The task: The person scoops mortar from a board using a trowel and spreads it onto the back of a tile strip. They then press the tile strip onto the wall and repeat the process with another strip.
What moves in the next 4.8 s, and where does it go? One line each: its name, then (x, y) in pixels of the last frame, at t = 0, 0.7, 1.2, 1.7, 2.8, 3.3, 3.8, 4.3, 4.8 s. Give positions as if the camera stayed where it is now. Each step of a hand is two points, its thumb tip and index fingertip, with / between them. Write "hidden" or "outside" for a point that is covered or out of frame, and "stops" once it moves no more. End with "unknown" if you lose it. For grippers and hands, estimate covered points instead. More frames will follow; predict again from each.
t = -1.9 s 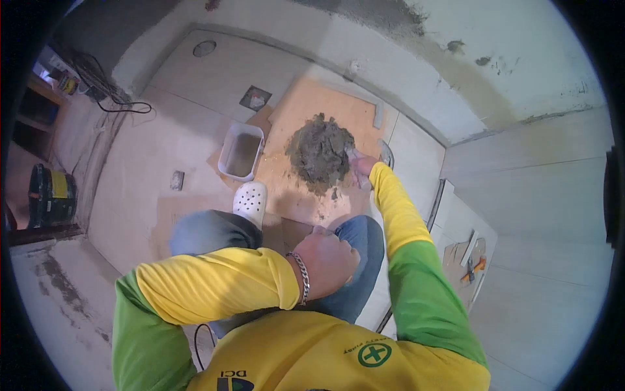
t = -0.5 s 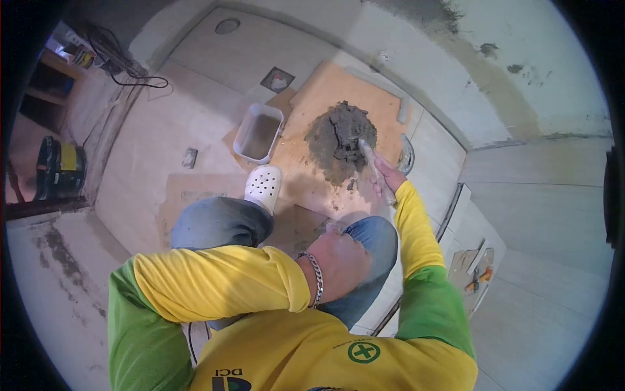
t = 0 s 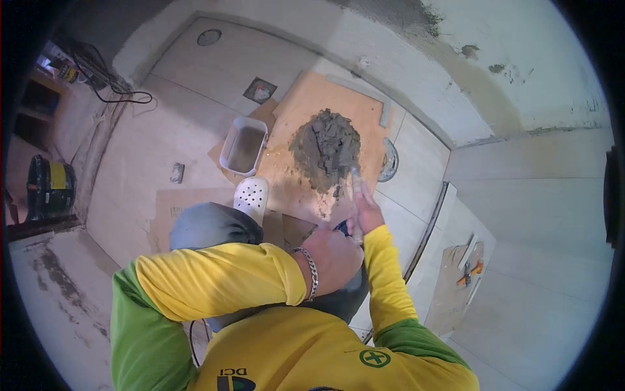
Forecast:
trowel with wooden handle: (354, 179) (318, 181) (294, 150) (343, 161) (384, 156) (348, 174) (367, 206) (351, 171) (354, 170)
right hand: (359, 189)/(356, 179) (308, 191)/(319, 179) (283, 160)/(299, 147) (342, 162)/(337, 166) (388, 181)/(390, 167) (357, 207)/(359, 178) (365, 238)/(368, 218) (349, 190)/(353, 171) (366, 199)/(363, 171)

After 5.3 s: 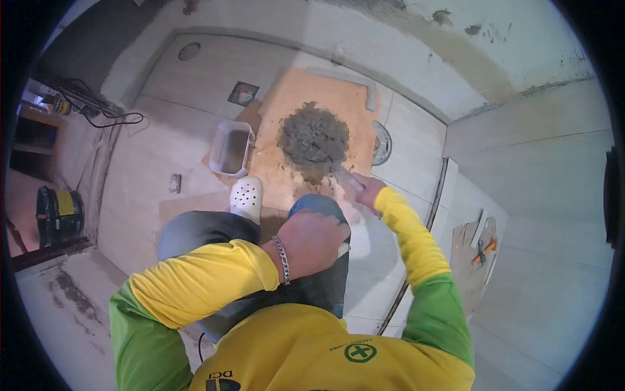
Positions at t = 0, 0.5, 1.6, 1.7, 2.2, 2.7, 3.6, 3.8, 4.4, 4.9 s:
trowel with wooden handle: (339, 172) (332, 145) (330, 156) (331, 156) (334, 164) (351, 156) (341, 178) stops
left hand: (345, 246)/(336, 237) (348, 242)/(340, 230) (342, 242)/(331, 235) (340, 241)/(329, 234) (342, 238)/(330, 231) (336, 240)/(328, 229) (356, 222)/(353, 208) (366, 219)/(363, 206) (345, 185)/(341, 175) (320, 156)/(319, 139)
right hand: (361, 193)/(353, 166) (336, 149)/(339, 159) (338, 180)/(345, 159) (335, 181)/(340, 162) (343, 176)/(346, 170) (356, 174)/(362, 160) (378, 267)/(366, 267) (389, 272)/(378, 273) (370, 255)/(358, 255) (403, 274)/(399, 261)

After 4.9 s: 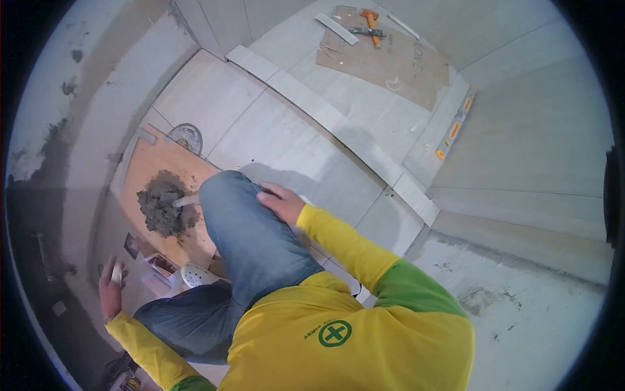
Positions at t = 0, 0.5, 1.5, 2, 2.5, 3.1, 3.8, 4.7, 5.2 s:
left hand: (118, 264)/(116, 253) (136, 325)/(140, 318) (154, 357)/(154, 348) outside outside outside outside outside outside
right hand: (260, 194)/(260, 182) (227, 217)/(233, 186) (231, 355)/(223, 324) (178, 350)/(161, 322) outside outside outside outside unknown

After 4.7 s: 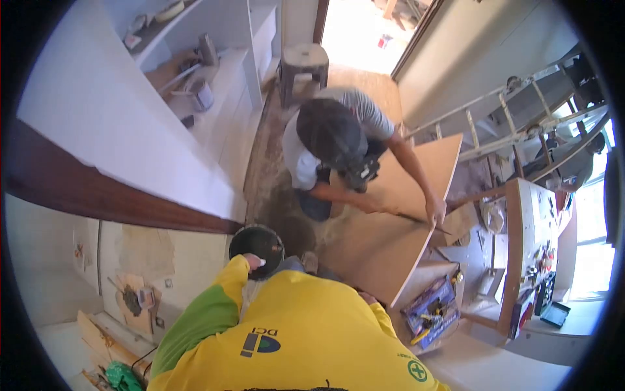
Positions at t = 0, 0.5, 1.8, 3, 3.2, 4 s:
left hand: (261, 265)/(258, 265) (270, 222)/(267, 224) (274, 93)/(271, 97) (355, 33)/(350, 36) (367, 21)/(366, 24) outside/(358, 2)

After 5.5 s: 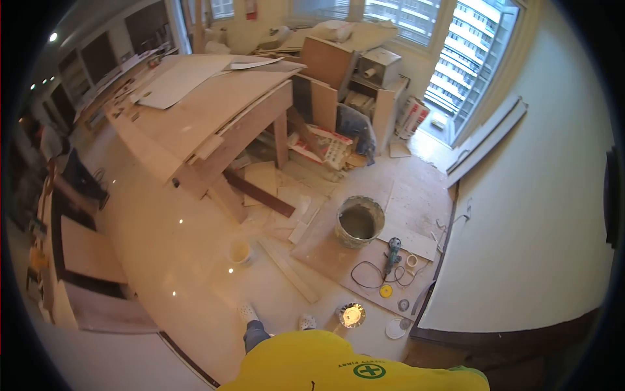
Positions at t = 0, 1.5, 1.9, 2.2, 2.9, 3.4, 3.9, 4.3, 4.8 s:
long beige tile strip: (288, 272) (288, 272) (288, 272) (288, 272) (287, 275) (284, 272) (288, 278) (291, 293) (312, 307)
left hand: (242, 368)/(247, 360) (208, 322)/(212, 325) (199, 320)/(203, 323) (259, 277)/(258, 279) (290, 264)/(281, 269) (288, 271)/(283, 270) (290, 271)/(289, 270) (297, 288)/(295, 285) (314, 313)/(311, 310)
right hand: (343, 332)/(342, 329) (329, 340)/(326, 338) (298, 335)/(307, 337) (272, 330)/(289, 333) (276, 330)/(287, 334) (273, 334)/(285, 338) (274, 334)/(285, 340) (325, 341)/(327, 346) (291, 319)/(304, 314)

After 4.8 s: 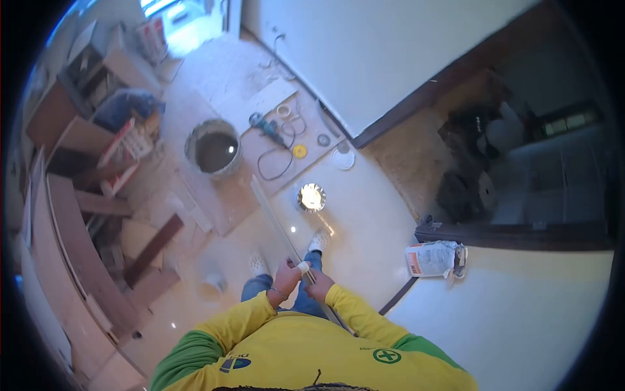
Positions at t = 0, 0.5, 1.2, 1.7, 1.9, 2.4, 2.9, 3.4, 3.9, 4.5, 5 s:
long beige tile strip: (296, 257) (382, 280) (394, 315) (414, 265) (426, 248) (462, 219) (494, 179) (502, 169) (514, 165) (515, 174) (523, 153)
left hand: (306, 260)/(299, 259) (339, 249)/(336, 238) (369, 238)/(368, 235) (405, 219)/(394, 217) (413, 193)/(407, 192) (463, 154)/(457, 156) (463, 124)/(457, 123) (473, 113)/(467, 112) (501, 122)/(498, 123) (516, 147)/(515, 151) (538, 147)/(536, 148)
right hand: (306, 288)/(302, 268) (381, 298)/(381, 288) (382, 326)/(378, 330) (412, 291)/(407, 293) (421, 276)/(417, 279) (457, 229)/(455, 230) (489, 183)/(489, 184) (497, 170)/(498, 172) (512, 161)/(511, 165) (515, 172)/(514, 174) (522, 151)/(521, 152)

